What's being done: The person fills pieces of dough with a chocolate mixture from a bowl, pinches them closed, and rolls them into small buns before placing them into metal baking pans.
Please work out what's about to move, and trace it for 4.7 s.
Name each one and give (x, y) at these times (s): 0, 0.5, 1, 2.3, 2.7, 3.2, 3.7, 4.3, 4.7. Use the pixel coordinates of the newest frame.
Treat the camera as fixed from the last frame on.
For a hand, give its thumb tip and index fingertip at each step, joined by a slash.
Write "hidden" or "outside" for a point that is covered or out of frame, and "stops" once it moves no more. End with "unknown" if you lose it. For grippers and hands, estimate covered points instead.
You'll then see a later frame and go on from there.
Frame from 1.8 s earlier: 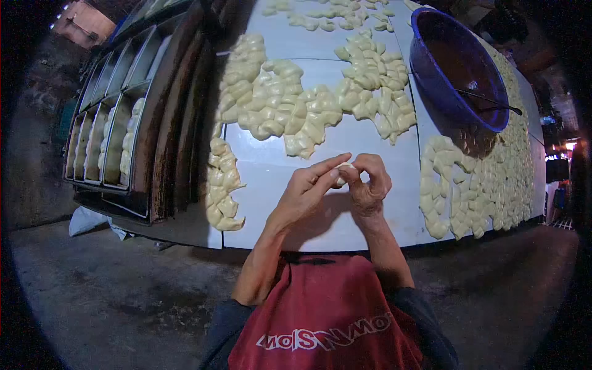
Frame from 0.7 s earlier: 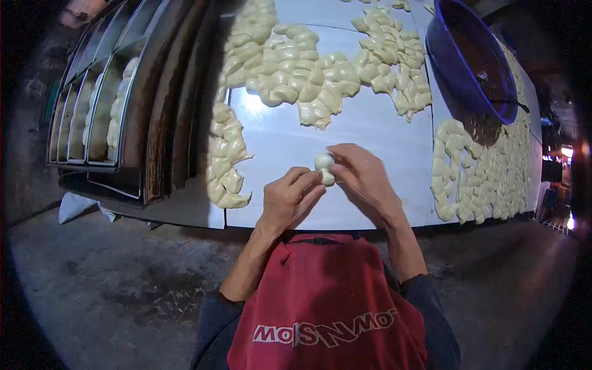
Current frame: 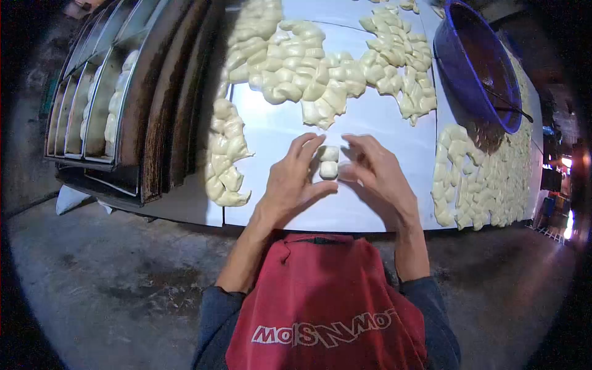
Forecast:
small pale dough bun: (235, 198) (235, 198) hidden (246, 194) (297, 174) (423, 148) (497, 89) (495, 83) (424, 104)
left hand: (334, 184)/(322, 140) (332, 181)/(332, 139) (211, 212)/(211, 199) (239, 196)/(236, 183) (298, 203)/(277, 161) (433, 157)/(409, 104) (446, 146)/(444, 133) (444, 140)/(438, 130) (410, 97)/(419, 101)
right hand: (345, 168)/(347, 144) (344, 181)/(346, 159) (228, 209)/(222, 197) (242, 203)/(246, 198) (305, 172)/(296, 157) (409, 149)/(412, 141) (498, 80)/(495, 79) (495, 71)/(490, 73) (438, 88)/(429, 81)

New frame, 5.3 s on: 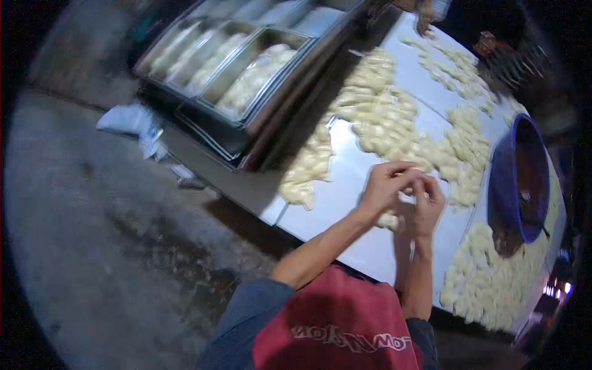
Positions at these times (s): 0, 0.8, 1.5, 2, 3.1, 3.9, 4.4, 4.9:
small pale dough bun: (410, 185) (403, 194) (392, 217) (398, 214) stops
small pale dough bun: hidden (324, 133) (324, 133) (324, 133) (355, 159) (426, 209) (497, 234) hidden
left hand: (414, 171)/(414, 166) (408, 193)/(408, 190) (384, 226)/(395, 209) (309, 184)/(306, 172) (349, 166)/(354, 149) (425, 206)/(424, 195) (497, 252)/(502, 209) (475, 231)/(471, 220)
right hand: (414, 180)/(412, 177) (414, 191)/(419, 181) (394, 234)/(403, 214) (331, 158)/(343, 152) (362, 157)/(359, 155) (428, 207)/(428, 203) (509, 233)/(506, 227) (502, 199)/(503, 200)

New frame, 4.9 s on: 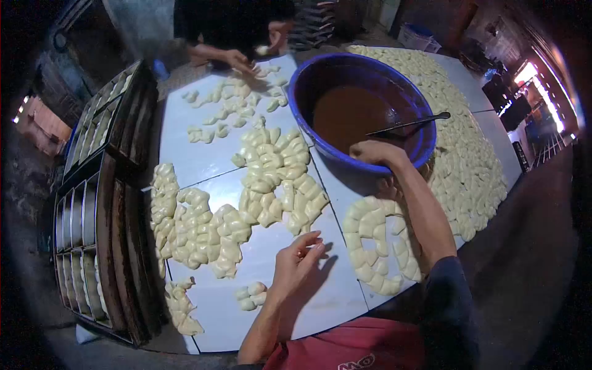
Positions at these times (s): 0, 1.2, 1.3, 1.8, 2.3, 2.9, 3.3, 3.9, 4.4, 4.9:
small pale dough bun: hidden (261, 262) (255, 268) (260, 273) (275, 291) stops
small pale dough bun: hidden (187, 281) (187, 281) (187, 281) (187, 281) (187, 281) (185, 279) (201, 283) (270, 263) (359, 171)
left hand: (322, 247)/(318, 234) (249, 259)/(252, 249) (243, 258)/(249, 252) (253, 275)/(258, 265) (227, 288)/(225, 273) (170, 298)/(156, 283) (177, 298)/(161, 277) (188, 292)/(175, 278) (254, 276)/(238, 249) (367, 238)/(350, 208)
right hand: (351, 163)/(357, 159) (258, 264)/(256, 258) (254, 272)/(250, 266) (255, 269)/(261, 266) (277, 297)/(276, 289) (186, 289)/(174, 278) (174, 284)/(177, 281) (184, 291)/(184, 281) (263, 263)/(266, 256) (371, 156)/(367, 157)

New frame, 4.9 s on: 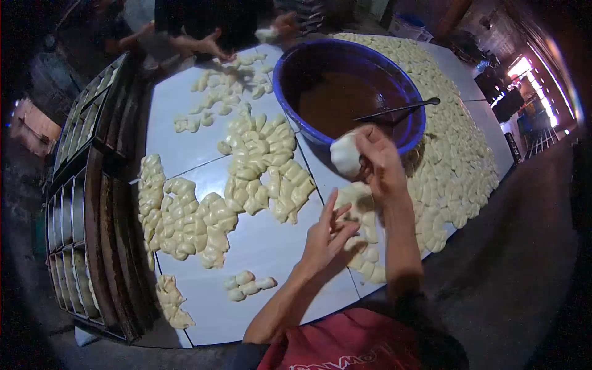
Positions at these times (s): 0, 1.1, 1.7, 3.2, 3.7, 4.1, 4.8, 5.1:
small pale dough bun: (346, 154) (266, 231) (238, 246) hidden hidden hidden hidden hidden
small pale dough bun: hidden (167, 281) (167, 281) (167, 281) (169, 272) (181, 280) (184, 273) (188, 276)
left hand: (355, 223)/(337, 193) (247, 239)/(251, 231) (224, 259)/(228, 249) (208, 302)/(184, 282) (167, 297)/(146, 285) (182, 292)/(155, 273) (186, 284)/(177, 270) (184, 283)/(178, 274)
right hand: (357, 138)/(353, 140) (260, 249)/(255, 227) (238, 266)/(231, 254) (209, 292)/(207, 277) (170, 284)/(169, 278) (175, 284)/(177, 277) (176, 286)/(180, 282) (177, 282)/(179, 276)

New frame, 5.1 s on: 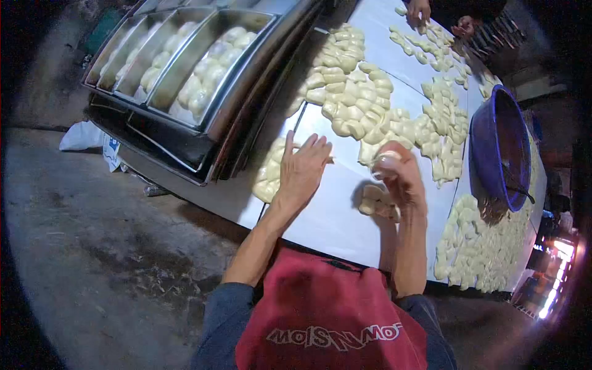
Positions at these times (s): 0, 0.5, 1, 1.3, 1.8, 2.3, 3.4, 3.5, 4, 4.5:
small pale dough bun: (386, 161) (412, 181) (484, 216) (506, 177) (511, 177) (466, 187) (440, 199) (438, 202) (423, 219) hidden
left hand: (328, 159)/(329, 145) (405, 181)/(401, 175) (490, 227)/(489, 192) (471, 225)/(470, 209) (474, 215)/(471, 204) (458, 178)/(457, 175) (442, 198)/(445, 192) (443, 209)/(445, 198) (416, 193)/(409, 177) (294, 168)/(288, 149)
right hand: (380, 157)/(377, 153) (419, 183)/(414, 178) (502, 216)/(498, 213) (511, 169)/(508, 169) (516, 163)/(512, 165) (475, 192)/(474, 185) (443, 195)/(453, 194) (441, 196)/(446, 197) (427, 225)/(427, 218) (401, 203)/(405, 192)

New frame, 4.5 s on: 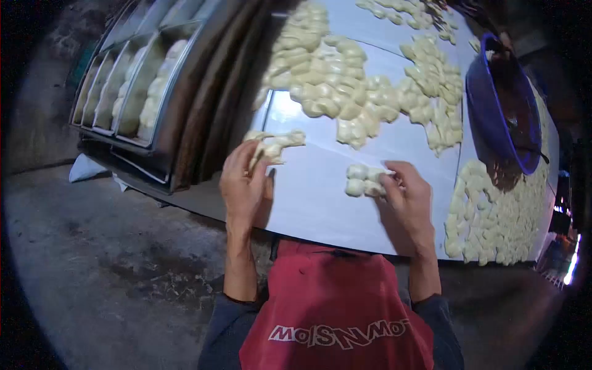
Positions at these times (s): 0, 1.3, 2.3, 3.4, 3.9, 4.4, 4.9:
small pale dough bun: (293, 139) (309, 147) (472, 173) (509, 138) (429, 144) (412, 145) (423, 162)
left hand: (263, 160)/(255, 142) (274, 154)/(274, 140) (487, 186)/(481, 136) (494, 146)/(490, 146) (424, 139)/(424, 133) (418, 131)/(416, 131) (424, 166)/(426, 155)
right hand: (383, 180)/(388, 167) (299, 150)/(298, 142) (480, 169)/(481, 159) (522, 126)/(517, 124) (428, 160)/(439, 135) (419, 158)/(418, 141) (431, 159)/(437, 155)

